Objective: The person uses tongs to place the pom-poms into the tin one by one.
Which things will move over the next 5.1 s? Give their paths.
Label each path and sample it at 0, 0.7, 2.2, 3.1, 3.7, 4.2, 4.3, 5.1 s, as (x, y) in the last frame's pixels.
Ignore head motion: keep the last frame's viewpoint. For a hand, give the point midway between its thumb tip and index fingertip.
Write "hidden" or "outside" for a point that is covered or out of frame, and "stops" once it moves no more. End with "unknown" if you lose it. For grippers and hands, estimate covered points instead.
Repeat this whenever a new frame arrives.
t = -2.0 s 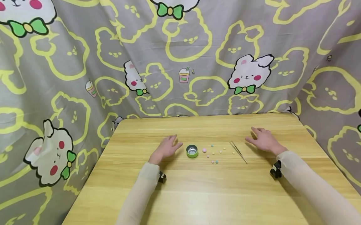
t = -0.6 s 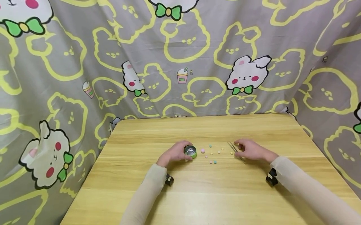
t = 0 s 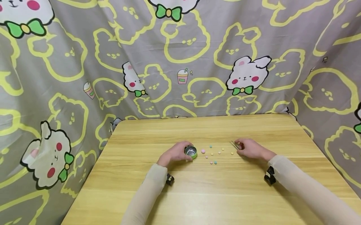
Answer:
metal tweezers: (236, 147) (237, 145) (240, 149) (241, 151) (238, 149) (234, 146) (233, 145) (220, 141)
pale yellow pom-pom: (232, 153) (232, 153) (232, 153) (233, 152) (230, 150) (226, 147) (225, 146) (212, 142)
right hand: (238, 148) (239, 146) (242, 150) (242, 153) (239, 151) (234, 147) (232, 146) (220, 142)

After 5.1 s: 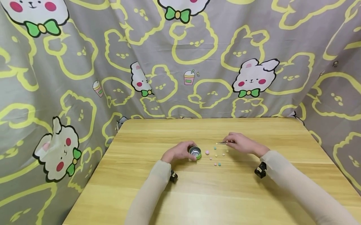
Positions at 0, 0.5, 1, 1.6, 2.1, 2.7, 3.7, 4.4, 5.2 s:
metal tweezers: (225, 142) (218, 141) (212, 142) (206, 144) (205, 145) (204, 147) (222, 139) (232, 141) (235, 147)
pale yellow pom-pom: (217, 143) (210, 142) (204, 144) (198, 146) (197, 148) (196, 151) hidden hidden hidden
right hand: (225, 144) (218, 143) (212, 144) (206, 146) (204, 147) (203, 148) (222, 140) (232, 143) (236, 149)

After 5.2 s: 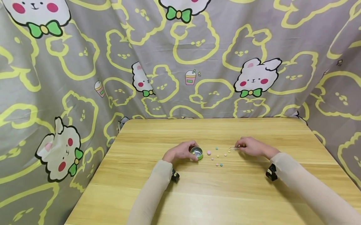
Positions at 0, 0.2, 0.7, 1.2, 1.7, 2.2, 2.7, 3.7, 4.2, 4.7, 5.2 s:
metal tweezers: (237, 148) (237, 148) (237, 149) (237, 149) (235, 146) (230, 143) (223, 141) (211, 143) (207, 146) (205, 148) (210, 144)
pale yellow pom-pom: (229, 152) (229, 152) (229, 152) (229, 150) (227, 147) (222, 144) (215, 143) (203, 145) (199, 149) (197, 152) hidden
right hand: (238, 150) (237, 150) (237, 151) (238, 150) (235, 147) (230, 144) (223, 142) (210, 145) (207, 148) (205, 149) (211, 145)

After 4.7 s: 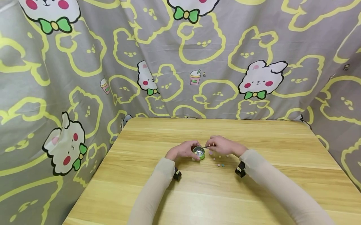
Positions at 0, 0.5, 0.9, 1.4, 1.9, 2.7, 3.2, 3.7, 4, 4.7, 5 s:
metal tweezers: (208, 148) (214, 144) (225, 143) (236, 148) (236, 151) (236, 153) (236, 153) (237, 152) (236, 149) (231, 145) (227, 144)
pale yellow pom-pom: (227, 156) (227, 156) (227, 156) (227, 156) (227, 156) (227, 156) (229, 155) (229, 154) (228, 150) (222, 146) (219, 145)
right hand: (207, 149) (214, 146) (225, 145) (235, 150) (236, 153) (237, 155) (237, 155) (237, 154) (236, 151) (230, 147) (226, 146)

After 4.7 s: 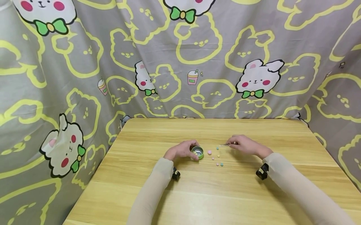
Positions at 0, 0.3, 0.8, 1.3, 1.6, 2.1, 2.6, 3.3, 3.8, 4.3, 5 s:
metal tweezers: (229, 144) (225, 144) (217, 144) (212, 144) (209, 146) (208, 147) (207, 148) (207, 149) (209, 147) (219, 147) (228, 152)
pale yellow pom-pom: (221, 146) (217, 145) (209, 145) (204, 146) (201, 149) (200, 150) (199, 150) (199, 152) hidden hidden hidden
right hand: (229, 146) (224, 146) (216, 146) (211, 146) (207, 148) (206, 149) (206, 150) (206, 150) (209, 148) (219, 149) (228, 154)

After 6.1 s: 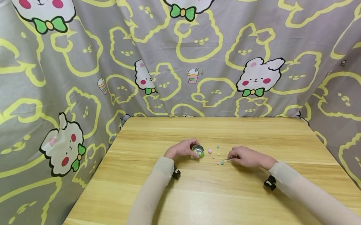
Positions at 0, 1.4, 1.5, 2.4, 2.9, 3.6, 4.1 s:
metal tweezers: (230, 159) (231, 156) (231, 154) (227, 145) (222, 143) (212, 144) (209, 145)
teal pom-pom: (222, 163) (223, 158) (223, 157) (219, 146) (214, 144) (204, 146) (201, 148)
right hand: (231, 162) (230, 157) (230, 156) (227, 147) (221, 144) (211, 146) (208, 147)

